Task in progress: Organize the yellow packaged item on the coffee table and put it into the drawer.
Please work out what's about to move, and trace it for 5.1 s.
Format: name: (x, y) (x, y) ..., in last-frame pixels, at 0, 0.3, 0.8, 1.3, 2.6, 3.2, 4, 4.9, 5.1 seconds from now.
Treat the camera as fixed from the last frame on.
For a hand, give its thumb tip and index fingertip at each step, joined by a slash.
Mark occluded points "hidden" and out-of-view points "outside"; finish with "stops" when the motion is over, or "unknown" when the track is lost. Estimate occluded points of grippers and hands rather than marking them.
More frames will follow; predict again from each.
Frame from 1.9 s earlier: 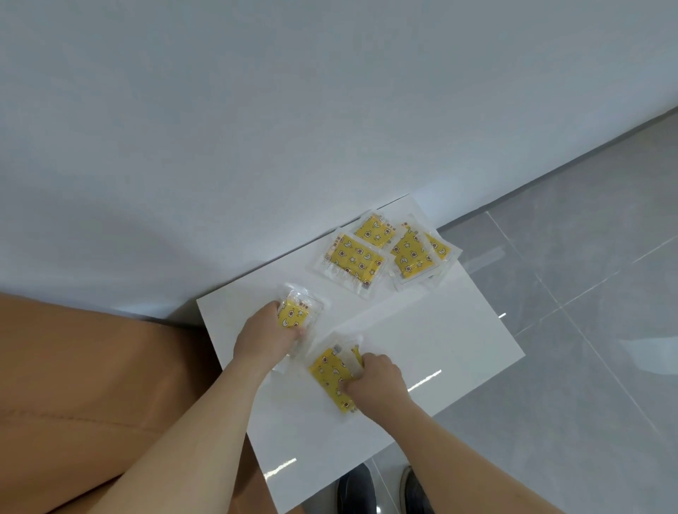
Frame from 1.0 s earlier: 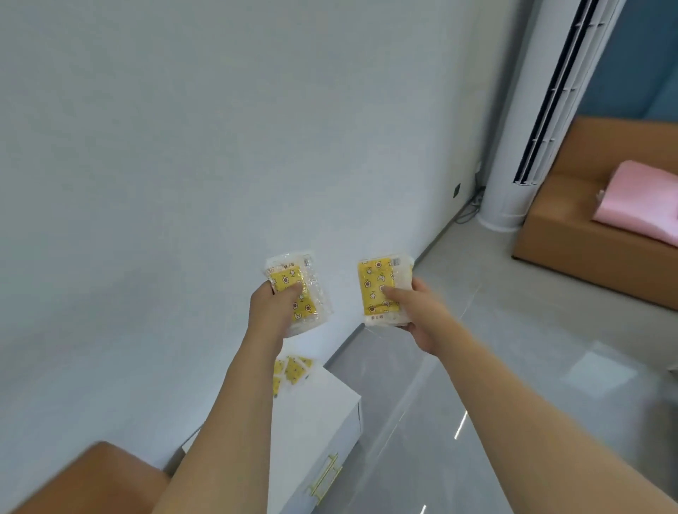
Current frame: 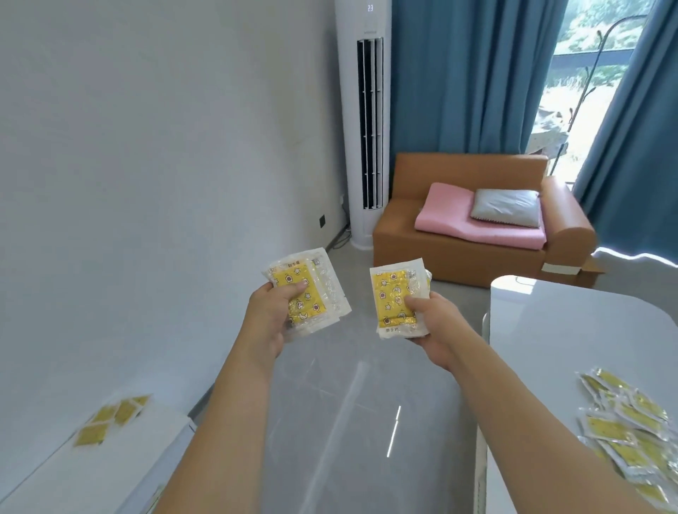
yellow packets in clear wrappers: (306, 293) (425, 310) outside outside outside outside outside outside outside
yellow patterned packet: (396, 299) (507, 317) outside outside outside outside outside outside outside
left hand: (309, 287)/(306, 280) (409, 303)/(406, 297) (646, 338)/(625, 327) outside outside outside outside outside outside
right hand: (405, 301)/(402, 292) (516, 320)/(510, 310) outside outside outside outside outside outside outside

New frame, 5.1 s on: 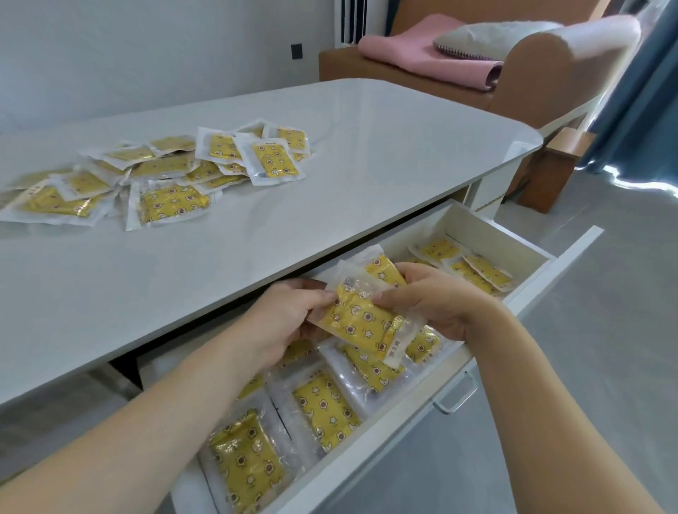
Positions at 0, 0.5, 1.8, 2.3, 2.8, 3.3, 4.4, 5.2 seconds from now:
yellow patterned packet: (361, 317) (293, 401) (305, 385) (249, 458) (249, 456) (249, 456) hidden hidden
yellow patterned packet: (381, 271) (359, 328) (375, 366) (375, 366) (375, 366) (375, 366) hidden hidden
left hand: (336, 299)/(333, 295) (288, 361)/(291, 360) (287, 350)/(295, 345) (226, 422)/(232, 406) (294, 355)/(289, 353) outside unknown
right hand: (372, 302)/(366, 290) (347, 323)/(353, 308) (350, 354)/(340, 351) (343, 342)/(337, 338) (361, 310)/(355, 294) outside unknown

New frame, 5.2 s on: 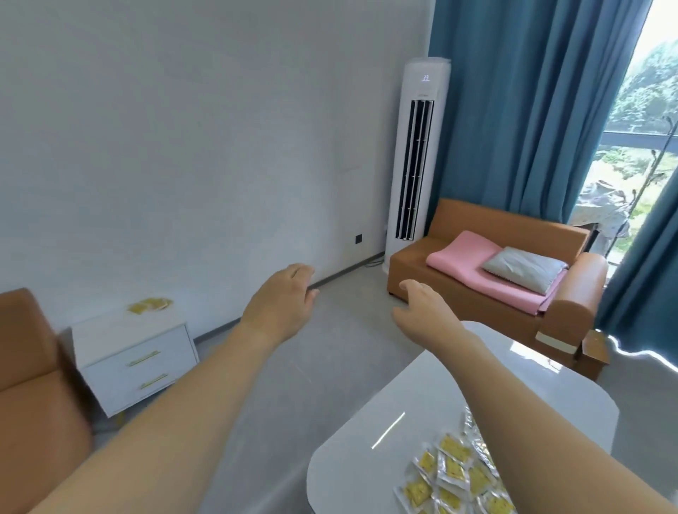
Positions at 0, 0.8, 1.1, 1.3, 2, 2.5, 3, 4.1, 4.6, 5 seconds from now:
yellow patterned packet: hidden hidden hidden (141, 309) (141, 309) (147, 307) (148, 304) (178, 202) (217, 211) (255, 218)
yellow patterned packet: hidden hidden hidden hidden (138, 281) (151, 299) (151, 299) (189, 191) (228, 197) (267, 204)
yellow patterned packet: hidden hidden (158, 304) (158, 304) (158, 304) (160, 302) (170, 299) (210, 201) (256, 211) (292, 222)
yellow patterned packet: hidden hidden hidden hidden (152, 278) hidden hidden (200, 216) (244, 227) (279, 239)
left hand: (312, 285)/(310, 264) (144, 205)/(146, 197) (109, 200)/(112, 194) (113, 205)/(116, 200) (123, 285)/(134, 281) (149, 308)/(145, 301) (148, 305)/(144, 304) (183, 193)/(187, 196) (220, 205)/(222, 202) (260, 211)/(264, 211)
right hand: (404, 309)/(402, 286) (198, 220)/(205, 208) (159, 215)/(168, 207) (158, 214)/(167, 207) (151, 277)/(160, 276) (156, 305)/(169, 301) (169, 302)/(172, 301) (210, 205)/(215, 206) (257, 213)/(263, 215) (292, 224)/(298, 226)

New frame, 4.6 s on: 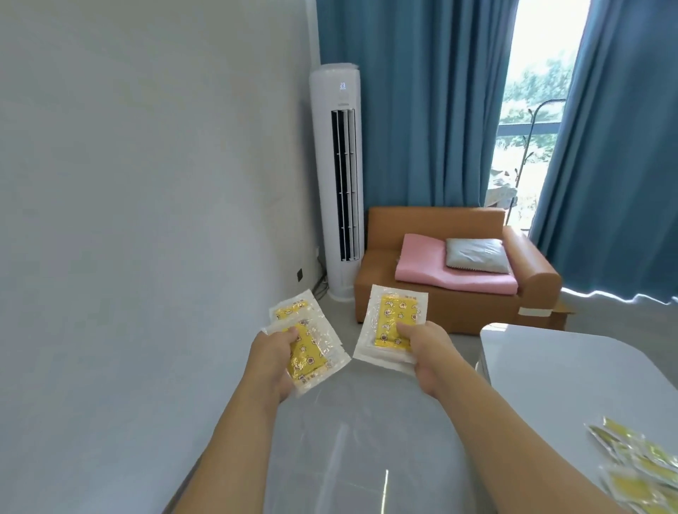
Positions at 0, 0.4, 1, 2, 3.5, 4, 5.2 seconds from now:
yellow patterned packet: (308, 352) (418, 338) (643, 369) outside outside outside outside
yellow patterned packet: (293, 309) (398, 299) hidden hidden hidden hidden outside
yellow patterned packet: (395, 322) (506, 323) outside outside outside outside outside
yellow patterned packet: (381, 360) (492, 362) hidden hidden hidden hidden hidden
left hand: (300, 336)/(297, 328) (415, 320)/(411, 315) (640, 344)/(626, 347) outside outside outside outside
right hand: (395, 325)/(397, 323) (502, 326)/(500, 322) outside outside outside outside outside

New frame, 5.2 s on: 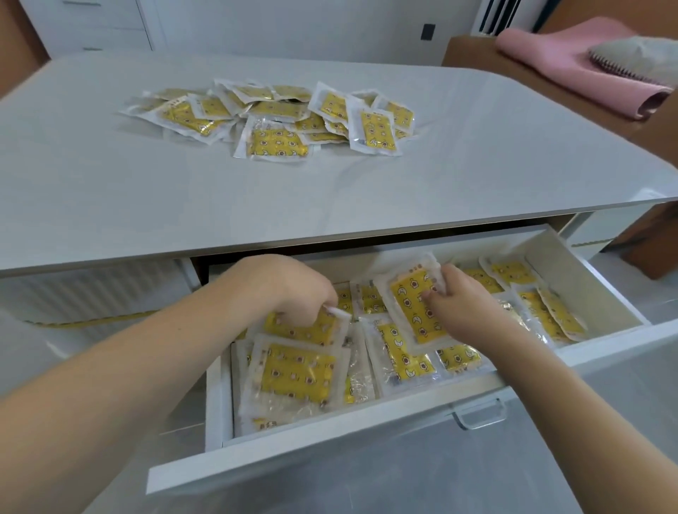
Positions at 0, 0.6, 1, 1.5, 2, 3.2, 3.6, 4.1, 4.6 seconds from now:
yellow patterned packet: (297, 373) (282, 350) (288, 352) (272, 360) (282, 376) stops
yellow patterned packet: (305, 326) (335, 333) (267, 311) hidden hidden (277, 318) stops
yellow patterned packet: (420, 303) (420, 306) (413, 305) (402, 309) (406, 309) (364, 301) (335, 309) (333, 307) (330, 303)
yellow patterned packet: hidden hidden hidden hidden hidden (436, 319) (434, 290) (378, 292) (391, 287)
left hand: (298, 306)/(316, 318) (315, 331)/(334, 323) (290, 321)/(319, 314) (268, 300)/(265, 309) (281, 298)/(288, 309) (321, 287)/(323, 281) (296, 304)/(305, 316) (300, 293)/(300, 305) (375, 237)/(381, 251)
right hand: (423, 286)/(429, 287) (422, 288)/(427, 286) (414, 287)/(417, 287) (407, 290)/(410, 292) (408, 290)/(411, 291) (439, 284)/(433, 290) (460, 285)/(444, 274) (397, 285)/(379, 261) (422, 241)/(412, 235)

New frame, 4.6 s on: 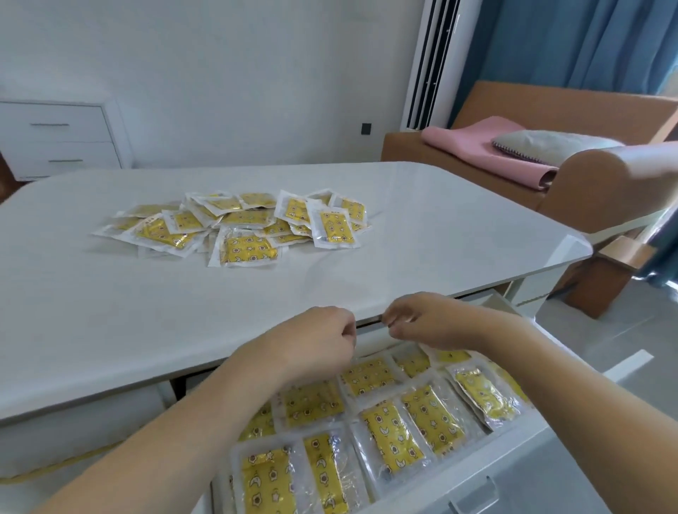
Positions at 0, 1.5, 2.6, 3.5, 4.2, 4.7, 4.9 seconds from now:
small bunch of yellow packets: (336, 227) (355, 219) (350, 216) (340, 231) (336, 232) (337, 213) (363, 210)
yellow packet with white edges: (297, 210) (309, 209) (312, 211) (298, 204) (288, 196) (290, 194) (292, 202)
left hand: (347, 331)/(354, 343) (305, 223)/(311, 205) (305, 220)/(312, 205) (290, 207)/(293, 193) (286, 198)/(286, 188) (285, 196)/(285, 192) (296, 200)/(295, 196)
right hand: (389, 328)/(379, 322) (344, 225)/(370, 223) (340, 215)/(345, 211) (330, 225)/(337, 224) (319, 218)/(327, 214) (326, 195)/(336, 193) (360, 185)/(366, 178)

